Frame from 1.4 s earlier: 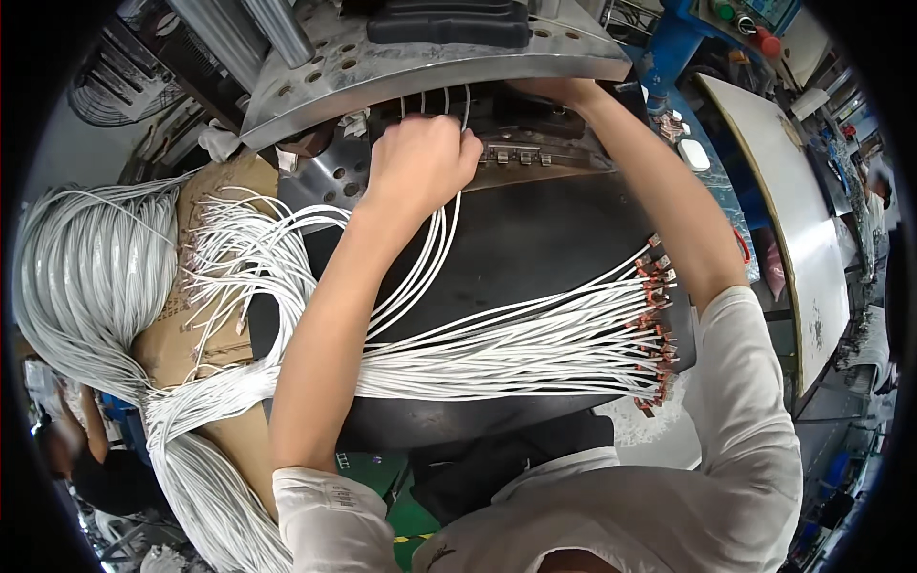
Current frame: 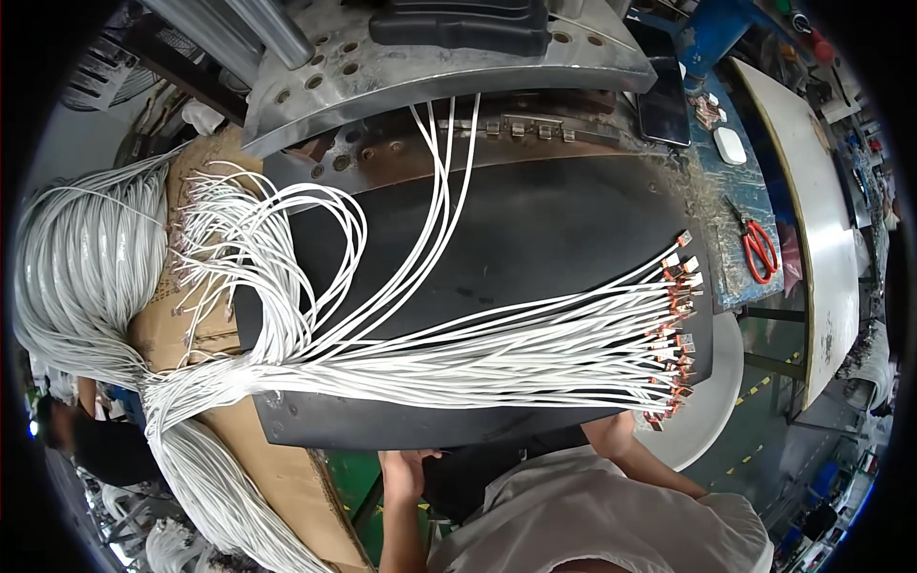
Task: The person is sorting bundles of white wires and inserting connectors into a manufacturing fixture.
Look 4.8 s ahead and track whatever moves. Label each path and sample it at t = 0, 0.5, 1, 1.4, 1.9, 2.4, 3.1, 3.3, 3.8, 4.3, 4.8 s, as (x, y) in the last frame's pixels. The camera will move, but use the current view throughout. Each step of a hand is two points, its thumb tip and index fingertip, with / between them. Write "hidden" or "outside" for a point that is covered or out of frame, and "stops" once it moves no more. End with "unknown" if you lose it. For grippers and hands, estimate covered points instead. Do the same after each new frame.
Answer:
metal connector fixture bar: (533, 130) (533, 130) (533, 130) (533, 130) (533, 130) (528, 169) (536, 177) (548, 162) (531, 190) (556, 171) (537, 198)
bunch of four white USB cables: hidden hidden (551, 347) (575, 225) (602, 328) (529, 347) (538, 356) (536, 360) (541, 361) (549, 348) (555, 358)
left hand: (383, 422)/(411, 420) (476, 382)/(465, 325) (482, 346)/(492, 324) (448, 260)/(449, 273) (674, 244)/(669, 261) (561, 256)/(560, 248) (576, 254)/(560, 247) (570, 260)/(549, 259) (574, 263)/(558, 262) (546, 233)/(557, 243) (565, 246)/(549, 260)
right hand: (619, 385)/(578, 364) (676, 556)/(658, 551) (643, 454)/(671, 408) (682, 280)/(674, 267) (658, 181)/(590, 185) (578, 199)/(578, 173) (573, 197)/(556, 211) (580, 192)/(566, 202) (568, 210)/(555, 204) (581, 203)/(573, 204) (572, 223)/(563, 220)

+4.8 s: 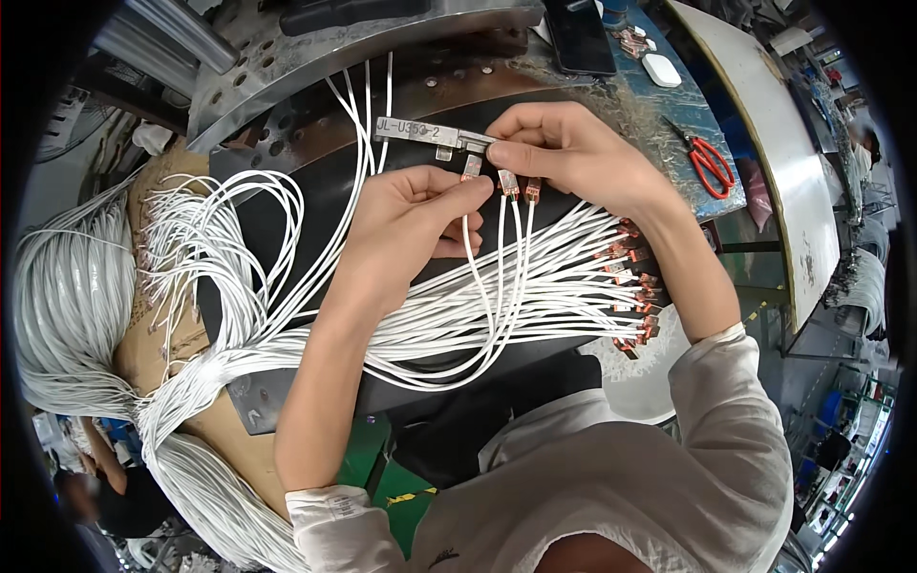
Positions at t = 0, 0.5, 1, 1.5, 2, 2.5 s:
metal connector fixture bar: (449, 138) (444, 138) (456, 77) (470, 76) (481, 142) (477, 150)
bunch of four white USB cables: (500, 294) (504, 292) (505, 275) (509, 272) (528, 277) (528, 259)
left hand: (487, 179)/(477, 198) (489, 178)/(484, 197) (500, 207)/(508, 179) (489, 217)/(493, 203) (475, 180)/(480, 183) (458, 183)/(440, 212)
right hand: (489, 154)/(484, 158) (488, 151)/(480, 158) (503, 116)/(486, 121) (501, 139)/(494, 124) (518, 172)/(504, 149) (515, 163)/(497, 133)

